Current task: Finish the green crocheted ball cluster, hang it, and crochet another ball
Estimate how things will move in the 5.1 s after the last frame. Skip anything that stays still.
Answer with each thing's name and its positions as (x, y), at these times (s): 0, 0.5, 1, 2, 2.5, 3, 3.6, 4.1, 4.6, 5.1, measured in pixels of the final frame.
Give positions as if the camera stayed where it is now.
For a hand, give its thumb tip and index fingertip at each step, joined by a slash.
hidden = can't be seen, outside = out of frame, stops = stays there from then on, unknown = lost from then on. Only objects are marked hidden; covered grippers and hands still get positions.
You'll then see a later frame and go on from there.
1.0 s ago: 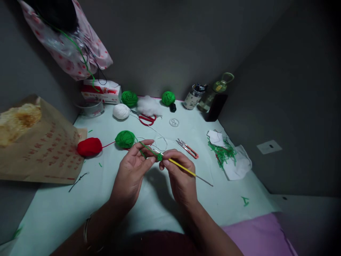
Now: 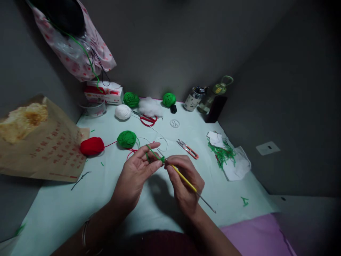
yellow-handled crochet hook: (184, 178) (187, 169) (185, 172) (196, 172) (173, 199) (191, 168) (192, 166) (175, 192) (177, 190) (196, 157)
left hand: (162, 160)/(158, 144) (166, 161)/(159, 142) (168, 161)/(161, 144) (161, 163)/(158, 147) (163, 165)/(160, 149) (164, 165)/(164, 151) (165, 164)/(164, 147) (163, 162)/(163, 148) (164, 163)/(165, 150) (164, 164)/(166, 152)
right hand: (169, 168)/(168, 162) (172, 162)/(171, 159) (170, 162)/(168, 159) (178, 169)/(168, 167) (168, 175)/(159, 168) (172, 164)/(165, 162) (175, 162)/(170, 161) (168, 173)/(160, 168) (169, 170)/(163, 162) (182, 159)/(173, 159)

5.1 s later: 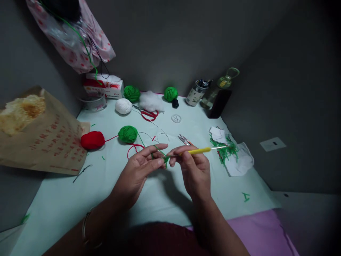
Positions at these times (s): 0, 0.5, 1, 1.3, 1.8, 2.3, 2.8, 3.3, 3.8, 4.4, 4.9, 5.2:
yellow-handled crochet hook: (197, 151) (202, 169) (196, 151) (175, 189) (189, 168) (192, 161) (200, 163) (196, 171) (182, 190) (188, 185) (181, 196) (198, 174)
left hand: (165, 158)/(166, 146) (161, 156)/(162, 145) (163, 158)/(163, 145) (162, 159)/(161, 143) (166, 159)/(165, 147) (165, 159)/(164, 146) (163, 158)/(161, 145) (162, 161)/(162, 149) (162, 161)/(161, 146) stops
right hand: (182, 153)/(174, 153) (178, 163)/(169, 158) (182, 153)/(172, 154) (169, 169)/(159, 164) (170, 162)/(162, 157) (176, 157)/(169, 155) (183, 160)/(174, 158) (171, 169)/(163, 167) (164, 170)/(158, 163) (168, 168)/(163, 162) (167, 171)/(161, 165) (176, 167)/(170, 162)

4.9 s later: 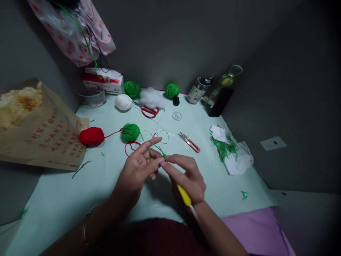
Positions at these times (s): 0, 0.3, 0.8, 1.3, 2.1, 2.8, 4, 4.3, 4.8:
yellow-handled crochet hook: (183, 193) (201, 171) (195, 158) (204, 162) (197, 150) (202, 173) (205, 176) (194, 165) (207, 156)
left hand: (166, 157)/(162, 138) (165, 157)/(163, 140) (167, 160)/(169, 147) (165, 155)/(165, 142) (165, 157)/(163, 142) (165, 157)/(163, 144) (166, 157)/(165, 142) stops
right hand: (169, 168)/(163, 162) (178, 164)/(172, 159) (178, 158)/(172, 156) (179, 159)/(172, 156) (183, 151)/(177, 151) (180, 165)/(172, 162) (182, 167)/(175, 162) (176, 162)/(170, 159) (186, 155)/(181, 153)

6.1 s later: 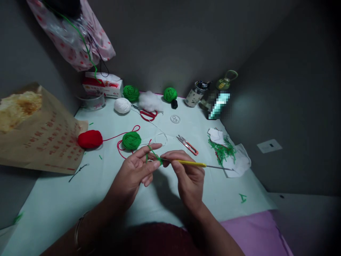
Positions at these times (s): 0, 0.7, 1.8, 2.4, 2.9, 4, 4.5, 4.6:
yellow-handled crochet hook: (191, 163) (178, 183) (170, 191) (189, 175) (193, 153) (172, 195) (171, 190) (188, 171)
small green crochet piece: (160, 161) (156, 160) (157, 165) (158, 159) (160, 162) (152, 163) (155, 160) (156, 160)
right hand: (174, 160)/(166, 159) (168, 166)/(161, 159) (163, 172)/(153, 165) (171, 164)/(164, 159) (180, 155)/(172, 155) (163, 172)/(154, 166) (164, 170)/(156, 162) (170, 166)/(163, 161)

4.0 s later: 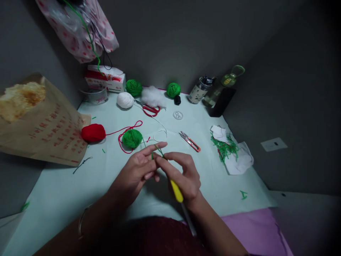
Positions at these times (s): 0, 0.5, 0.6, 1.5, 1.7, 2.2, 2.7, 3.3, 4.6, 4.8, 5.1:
yellow-handled crochet hook: (176, 188) (175, 184) (193, 166) (202, 164) (200, 170) (198, 158) (203, 157) (202, 155) (178, 182) (204, 161) (197, 154)
small green crochet piece: (156, 157) (158, 154) (160, 155) (161, 158) (161, 158) (164, 157) (157, 153) (162, 159) (161, 153) (159, 152) (165, 156)
right hand: (167, 166)/(158, 160) (168, 164)/(161, 156) (174, 160)/(167, 155) (182, 163)/(172, 157) (178, 165)/(169, 158) (182, 155)/(174, 154) (182, 156)/(175, 153) (185, 156)/(175, 155) (170, 163)/(163, 155) (182, 158)/(175, 155) (181, 153)/(174, 151)

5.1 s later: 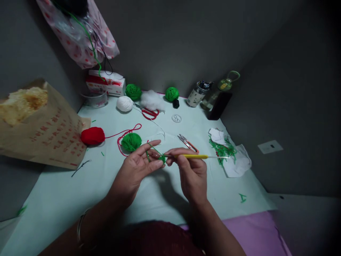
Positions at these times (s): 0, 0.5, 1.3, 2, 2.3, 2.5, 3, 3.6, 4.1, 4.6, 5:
yellow-handled crochet hook: (193, 156) (192, 155) (186, 150) (187, 150) (190, 151) (190, 152) (194, 158) (197, 156) (171, 190) (196, 158) (200, 158)
left hand: (164, 160)/(159, 142) (164, 159)/(162, 140) (161, 155)/(165, 144) (155, 151)/(157, 140) (153, 150)/(157, 143) (158, 152)/(161, 142) (161, 156)/(160, 144) (162, 156)/(160, 145) (162, 162)/(158, 142) (163, 158)/(160, 141) (161, 156)/(160, 148)
right hand: (178, 156)/(171, 154) (179, 155)/(172, 154) (179, 151)/(173, 152) (181, 150)/(176, 151) (182, 150)/(177, 151) (182, 151)/(176, 152) (180, 155)/(174, 154) (184, 156)/(176, 156) (166, 171)/(157, 161) (179, 155)/(172, 153) (185, 157)/(177, 156)

